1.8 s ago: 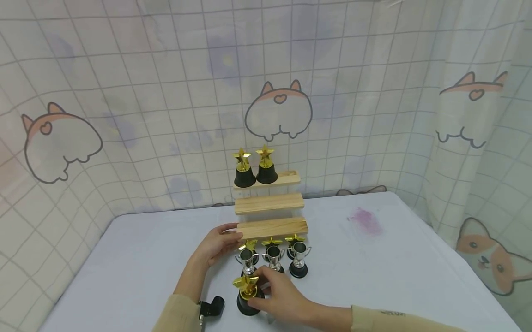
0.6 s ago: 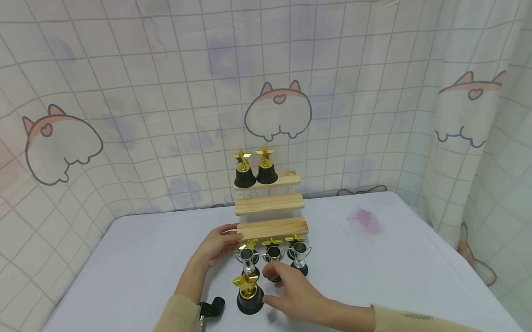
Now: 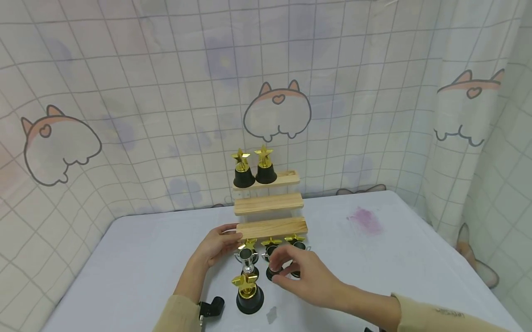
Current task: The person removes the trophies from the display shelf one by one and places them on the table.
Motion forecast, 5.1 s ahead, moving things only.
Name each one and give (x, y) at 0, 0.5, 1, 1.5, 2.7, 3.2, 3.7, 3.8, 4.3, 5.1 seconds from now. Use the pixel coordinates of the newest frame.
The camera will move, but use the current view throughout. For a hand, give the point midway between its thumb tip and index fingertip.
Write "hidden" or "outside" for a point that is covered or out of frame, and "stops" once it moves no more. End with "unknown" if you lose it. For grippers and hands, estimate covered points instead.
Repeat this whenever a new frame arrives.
gold star trophy with black base: (265, 166) (265, 166) (265, 166) (265, 166) (265, 167) (265, 167) (266, 167) (266, 167) (272, 169) (274, 176)
right hand: (270, 266) (274, 240) (279, 207) (277, 182) (268, 165) (264, 163) (265, 164) (266, 164) (271, 165) (273, 173)

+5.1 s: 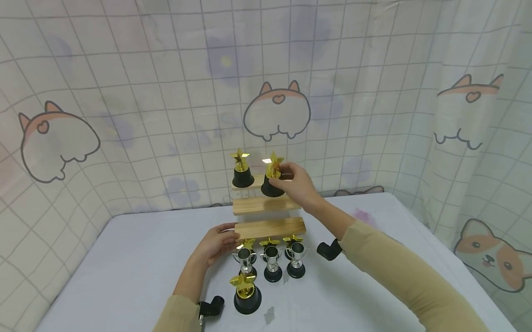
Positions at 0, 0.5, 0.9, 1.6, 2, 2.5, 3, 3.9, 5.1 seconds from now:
gold star trophy with black base: (274, 176) (277, 189) (279, 202) (280, 225) (280, 238) (279, 250) (280, 267) (279, 290) (276, 292)
right hand: (273, 173) (276, 185) (278, 200) (279, 221) (279, 232) (278, 243) (278, 260) (276, 279) (273, 284)

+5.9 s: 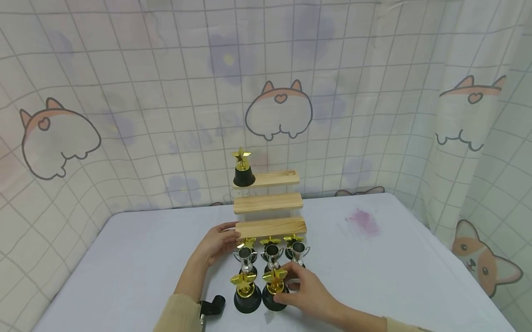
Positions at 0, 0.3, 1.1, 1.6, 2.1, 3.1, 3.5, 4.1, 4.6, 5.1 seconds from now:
right hand: (274, 280) (276, 278) (287, 256) (284, 237) (279, 214) (262, 177) (257, 170) (248, 167) stops

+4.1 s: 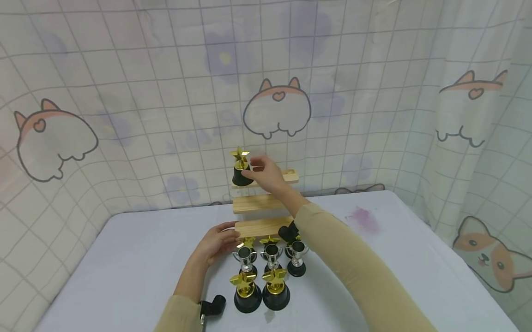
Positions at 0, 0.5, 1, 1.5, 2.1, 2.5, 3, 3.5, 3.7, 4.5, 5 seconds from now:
gold star trophy with black base: (241, 168) (241, 168) (242, 168) (248, 168) (259, 169) (265, 174) (272, 186) (285, 199) (289, 205) (304, 232) (310, 249)
right hand: (247, 166) (242, 166) (243, 166) (249, 165) (260, 166) (264, 172) (271, 184) (283, 198) (287, 202) (302, 227) (307, 242)

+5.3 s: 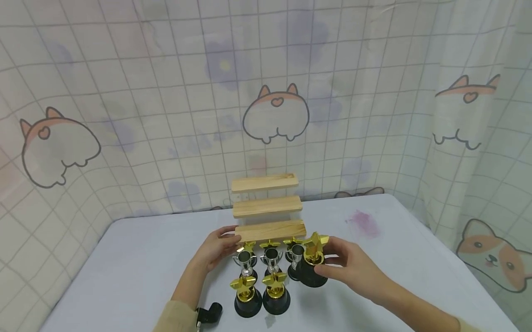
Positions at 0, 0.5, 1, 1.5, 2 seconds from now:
gold star trophy with black base: (313, 261) (311, 274) (310, 282) (307, 286) (305, 288)
right hand: (310, 251) (308, 264) (305, 272) (303, 278) (302, 280)

